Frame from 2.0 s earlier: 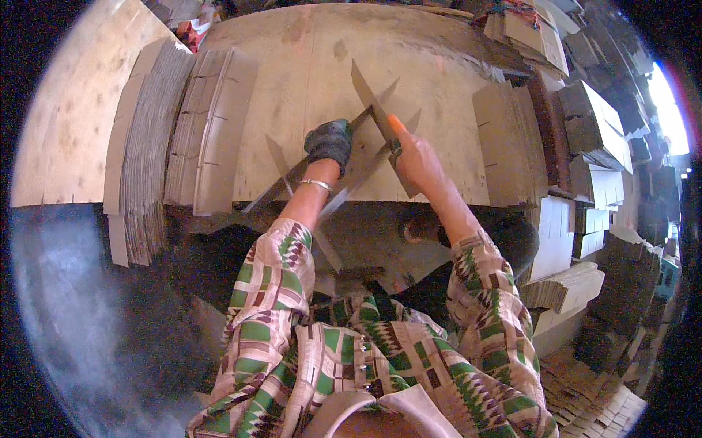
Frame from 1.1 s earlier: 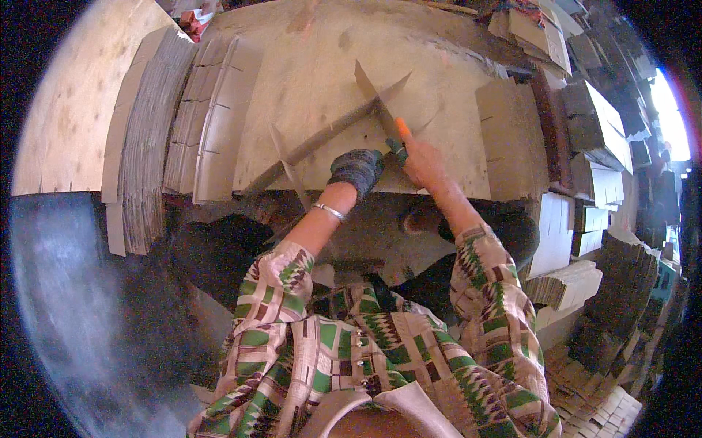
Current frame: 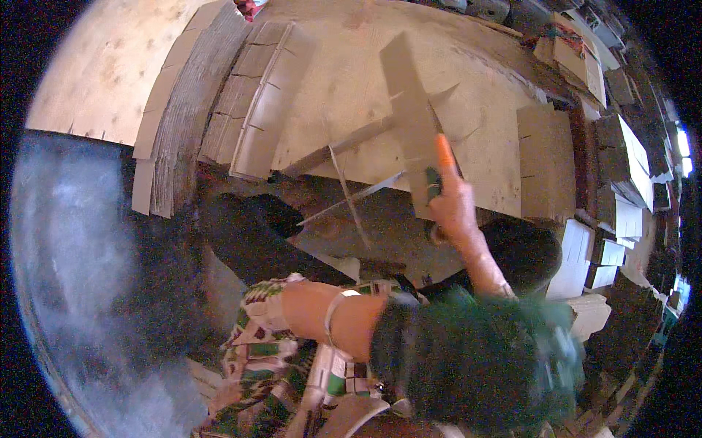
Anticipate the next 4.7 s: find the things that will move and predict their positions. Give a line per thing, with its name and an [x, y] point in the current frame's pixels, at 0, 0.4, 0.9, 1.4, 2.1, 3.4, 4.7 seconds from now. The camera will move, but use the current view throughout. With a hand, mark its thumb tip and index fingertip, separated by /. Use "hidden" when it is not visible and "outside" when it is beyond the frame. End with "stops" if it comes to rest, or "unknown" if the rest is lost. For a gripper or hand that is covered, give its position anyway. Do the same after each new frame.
cardboard divider grid: [367, 159] [373, 152] [373, 151] [376, 151] [386, 150] hidden hidden
short slotted cardboard strip: [444, 137] [444, 137] [444, 137] [444, 137] [436, 123] hidden hidden
short slotted cardboard strip: [415, 120] [394, 136] [392, 136] [395, 139] [395, 153] hidden hidden
long slotted cardboard strip: hidden hidden hidden hidden hidden [267, 95] [405, 144]
short slotted cardboard strip: hidden hidden hidden hidden hidden [542, 156] [378, 132]
left hand: [454, 296]/[479, 252] [367, 188]/[369, 179] [372, 186]/[372, 182] [375, 185]/[373, 185] [334, 131]/[305, 117] [257, 149]/[235, 129] [373, 171]/[374, 165]
right hand: [435, 188]/[445, 137] [417, 197]/[419, 149] [415, 188]/[412, 137] [422, 196]/[415, 145] [475, 173]/[486, 147] [542, 191]/[552, 176] [408, 183]/[397, 147]

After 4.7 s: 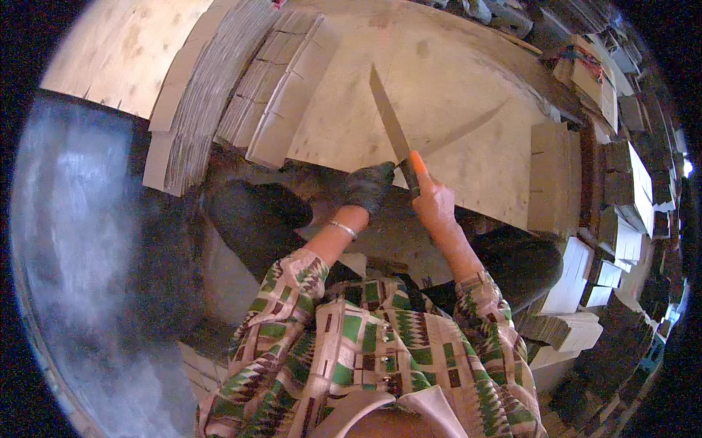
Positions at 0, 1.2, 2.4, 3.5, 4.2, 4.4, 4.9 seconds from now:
long slotted cardboard strip: [422, 151] [371, 105] [425, 122] [392, 134] [426, 148] [433, 153] [457, 155]
short slotted cardboard strip: [397, 137] hidden hidden hidden hidden hidden [429, 183]
left hand: [389, 175]/[390, 169] [343, 157]/[321, 132] [395, 199]/[395, 194] [397, 147]/[408, 132] [411, 184]/[402, 163] [434, 177]/[412, 149] [428, 136]/[428, 115]
right hand: [421, 189]/[416, 153] [379, 158]/[376, 132] [414, 187]/[422, 171] [420, 135]/[426, 123] [454, 109]/[447, 117] [462, 119]/[460, 126] [481, 133]/[481, 139]

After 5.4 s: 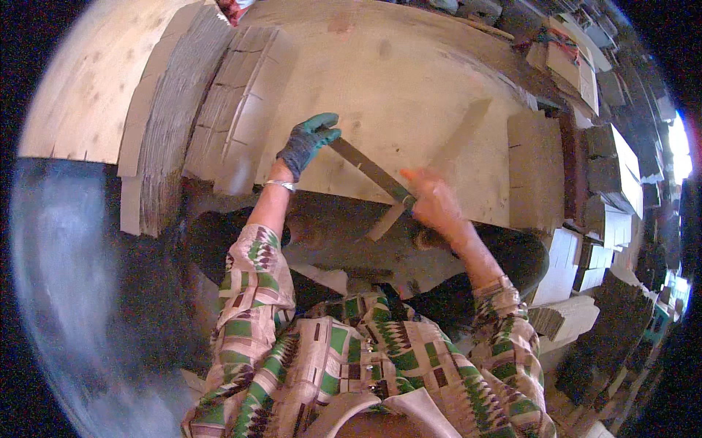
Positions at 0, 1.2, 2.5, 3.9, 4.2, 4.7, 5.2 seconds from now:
long slotted cardboard strip: [439, 164] [421, 183] [407, 175] [396, 172] [392, 179] stops
short slotted cardboard strip: [378, 175] [364, 163] [350, 196] [320, 166] stops
long slotted cardboard strip: [247, 109] [304, 113] [369, 126] [347, 130] [345, 135] [345, 143] [345, 142]
short slotted cardboard strip: hidden hidden [530, 167] [434, 116] [421, 123] [419, 127] [415, 135]
left hand: [337, 134]/[337, 119] [289, 149]/[282, 144] [335, 137]/[332, 136] [411, 161]/[405, 154] [385, 122]/[375, 117] [376, 120]/[370, 125] [375, 116]/[369, 120]
right hand: [415, 189]/[411, 166] [404, 189]/[397, 155] [399, 187]/[391, 170] [445, 180]/[459, 137] [440, 184]/[450, 138] [435, 185]/[443, 137] [437, 175]/[432, 128]

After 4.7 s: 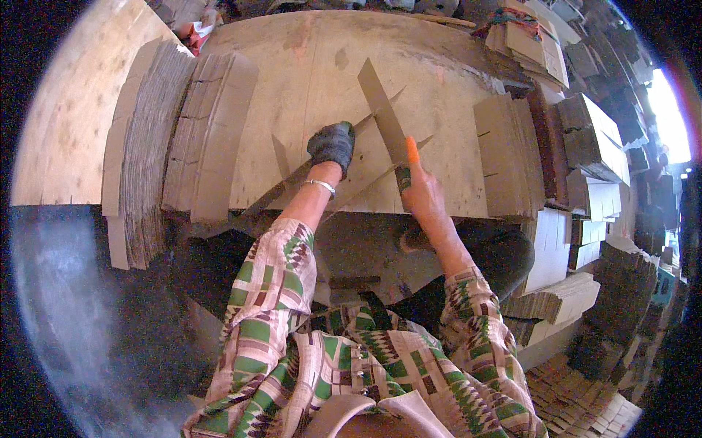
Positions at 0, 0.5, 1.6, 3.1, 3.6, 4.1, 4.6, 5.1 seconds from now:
long slotted cardboard strip: [367, 184] [367, 184] [350, 193] [359, 195] [365, 193] [367, 148] [121, 145] hidden
short slotted cardboard strip: [389, 131] [387, 140] [395, 140] [411, 141] [411, 141] hidden hidden hidden
short slotted cardboard strip: hidden hidden [502, 157] [381, 129] [369, 157] hidden hidden hidden
left hand: [348, 130]/[344, 136] [346, 127]/[342, 131] [370, 179]/[368, 176] [344, 198]/[344, 198] [355, 177]/[342, 167] [355, 180]/[349, 170] [125, 143]/[115, 134] [226, 176]/[194, 151]
right hand: [413, 186]/[413, 138] [413, 176]/[402, 131] [415, 164]/[406, 132] [416, 187]/[414, 141] [405, 188]/[401, 148] [358, 168]/[357, 157] [366, 207]/[362, 196] [489, 171]/[500, 153]

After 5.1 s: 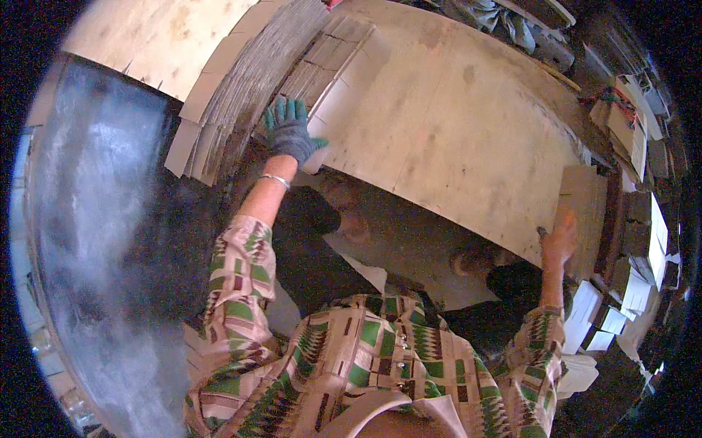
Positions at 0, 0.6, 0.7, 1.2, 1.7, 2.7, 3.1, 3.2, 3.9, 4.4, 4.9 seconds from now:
long slotted cardboard strip: [340, 99] [366, 109] [396, 132] [463, 170] [477, 181] [462, 204] [444, 189] [439, 191] [437, 180] [446, 190] [446, 190]
short slotted cardboard strip: [579, 219] [539, 164] [476, 136] [442, 161] [438, 153] [446, 201] [399, 198] [403, 198] [411, 171] stops
long slotted cardboard strip: hidden hidden hidden [336, 91] [340, 89] [442, 150] [431, 142] [433, 143] [422, 141] stops
short slotted cardboard strip: hidden hidden hidden hidden hidden hidden hidden [578, 216] [561, 172] [495, 149] [495, 150]
left hand: [319, 133]/[296, 98] [353, 131]/[347, 127] [386, 146]/[381, 143] [418, 173]/[408, 154] [314, 117]/[305, 104] [437, 148]/[424, 121] [406, 149]/[399, 134] [411, 151]/[405, 128] [457, 179]/[452, 174] [474, 167]/[466, 153] [449, 133]/[443, 133]
right hand: [553, 227]/[568, 214] [533, 213]/[543, 186] [495, 202]/[509, 163] [455, 212]/[459, 169] [453, 176]/[453, 139] [484, 205]/[482, 175] [443, 206]/[440, 175] [480, 202]/[486, 168] [550, 220]/[571, 189] [495, 209]/[509, 167] [493, 198]/[504, 157]

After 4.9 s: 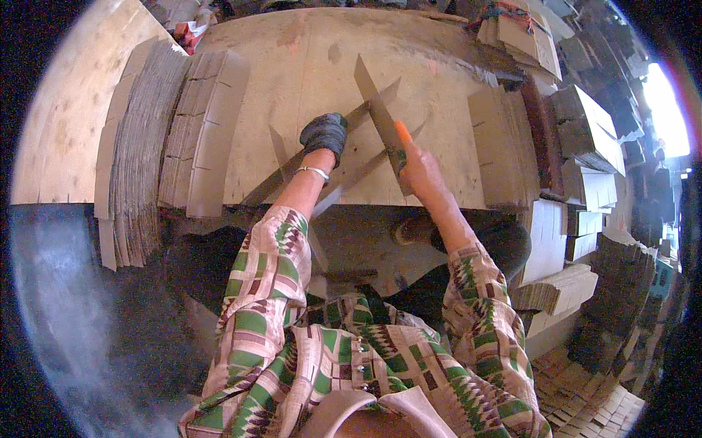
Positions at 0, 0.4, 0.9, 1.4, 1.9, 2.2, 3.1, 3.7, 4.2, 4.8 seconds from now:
long slotted cardboard strip: [351, 181] [351, 181] [344, 182] [345, 187] [353, 189] [351, 179] [356, 178] [361, 182] [362, 146] [122, 134]
short slotted cardboard strip: [384, 123] [388, 131] [388, 133] [381, 135] [394, 134] [394, 134] [394, 134] [394, 134] hidden hidden
short slotted cardboard strip: hidden hidden hidden [496, 145] [500, 149] [494, 125] [354, 132] [354, 152] hidden hidden
left hand: [341, 123]/[337, 125] [345, 125]/[341, 129] [373, 168]/[365, 158] [371, 169]/[366, 172] [347, 196]/[339, 188] [349, 186]/[342, 184] [351, 186]/[348, 186] [356, 190]/[350, 186] [353, 176]/[339, 160] [124, 131]/[118, 123]
right hand: [406, 167]/[401, 124] [410, 170]/[403, 130] [409, 157]/[399, 125] [407, 173]/[394, 134] [510, 173]/[517, 158] [497, 153]/[503, 136] [389, 199]/[388, 152] [384, 193]/[376, 156] [364, 166]/[366, 152] [365, 196]/[362, 190]

